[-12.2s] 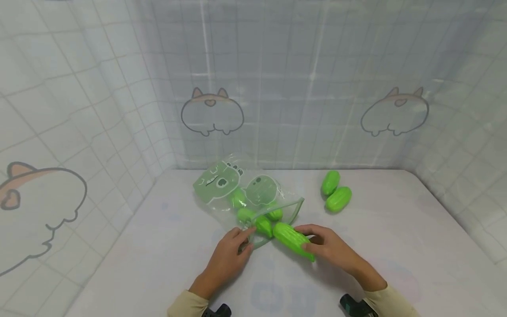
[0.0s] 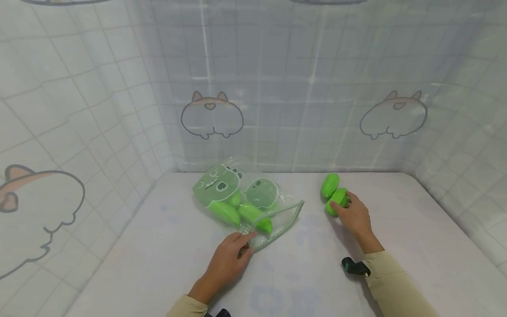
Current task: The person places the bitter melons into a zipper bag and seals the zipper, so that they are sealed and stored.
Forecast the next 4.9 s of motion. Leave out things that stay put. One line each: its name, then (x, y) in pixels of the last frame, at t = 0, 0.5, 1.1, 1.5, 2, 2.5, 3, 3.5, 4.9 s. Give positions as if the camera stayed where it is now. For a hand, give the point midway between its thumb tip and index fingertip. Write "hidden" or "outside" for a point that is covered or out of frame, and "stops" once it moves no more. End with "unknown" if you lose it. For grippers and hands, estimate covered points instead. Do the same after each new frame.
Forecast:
green toy bitter melon: (337, 201) (338, 201) (344, 203) (342, 206) (337, 207) (330, 209) (319, 218) (322, 218) (311, 228)
right hand: (335, 198) (337, 198) (344, 202) (343, 207) (338, 208) (332, 211) (319, 219) (324, 219) (311, 228)

